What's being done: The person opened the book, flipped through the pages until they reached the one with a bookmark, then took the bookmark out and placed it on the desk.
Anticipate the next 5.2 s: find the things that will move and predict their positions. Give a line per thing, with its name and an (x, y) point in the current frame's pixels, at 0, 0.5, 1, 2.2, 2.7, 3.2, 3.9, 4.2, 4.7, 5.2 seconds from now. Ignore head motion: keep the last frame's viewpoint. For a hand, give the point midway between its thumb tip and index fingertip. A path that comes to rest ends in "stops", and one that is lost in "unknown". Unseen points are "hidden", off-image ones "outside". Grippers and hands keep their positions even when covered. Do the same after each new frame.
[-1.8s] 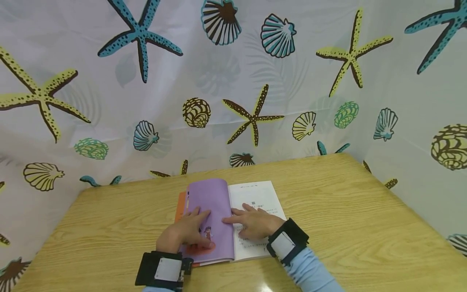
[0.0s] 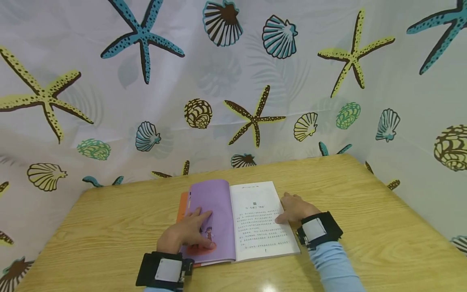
right hand: (278, 212) (278, 203) (279, 202) (233, 222) (233, 224) (232, 224) (233, 224) (233, 224) (238, 222) (270, 209)

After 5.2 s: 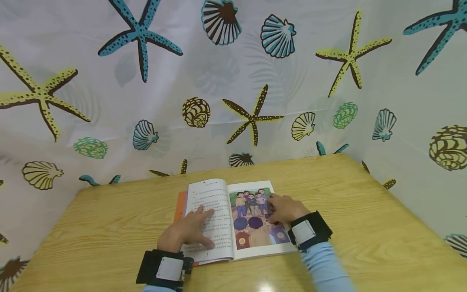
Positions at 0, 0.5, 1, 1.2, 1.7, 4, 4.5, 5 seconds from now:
right hand: (267, 208) (274, 207) (275, 204) (273, 201) (274, 202) (232, 220) stops

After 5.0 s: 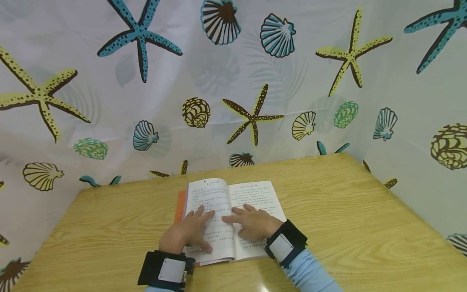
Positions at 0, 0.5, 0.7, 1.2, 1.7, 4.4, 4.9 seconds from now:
right hand: (232, 222) (240, 216) (254, 212) (266, 206) (273, 205) (232, 225) (232, 225)

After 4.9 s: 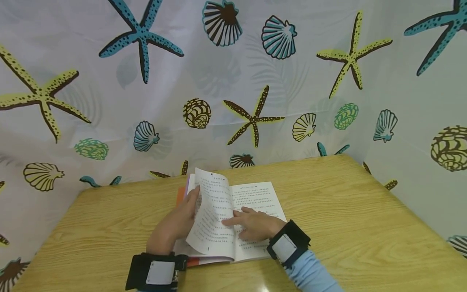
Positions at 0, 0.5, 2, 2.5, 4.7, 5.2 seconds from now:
left hand: (201, 195) (206, 200) (219, 224) unknown

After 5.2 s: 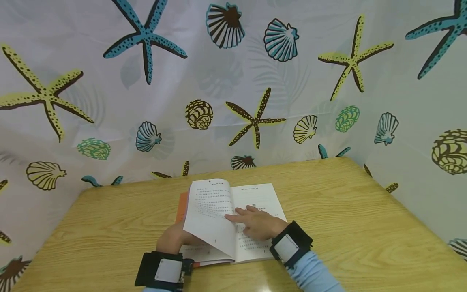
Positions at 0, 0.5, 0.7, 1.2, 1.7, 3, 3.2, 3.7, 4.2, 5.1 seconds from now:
right hand: (236, 219) (236, 221) (236, 221) (235, 221) (234, 222) (272, 207) (274, 207) (273, 202) (270, 197) (237, 213)

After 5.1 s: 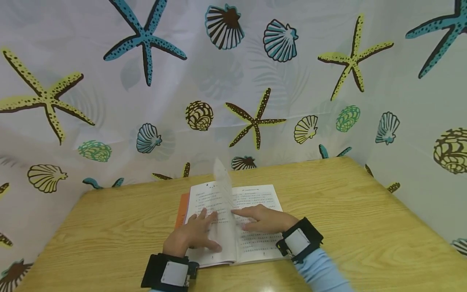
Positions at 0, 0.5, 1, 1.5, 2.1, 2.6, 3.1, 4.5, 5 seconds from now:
right hand: (238, 214) (236, 222) (237, 222) (236, 222) (237, 222) (267, 211) (274, 209) (250, 194) (231, 228)

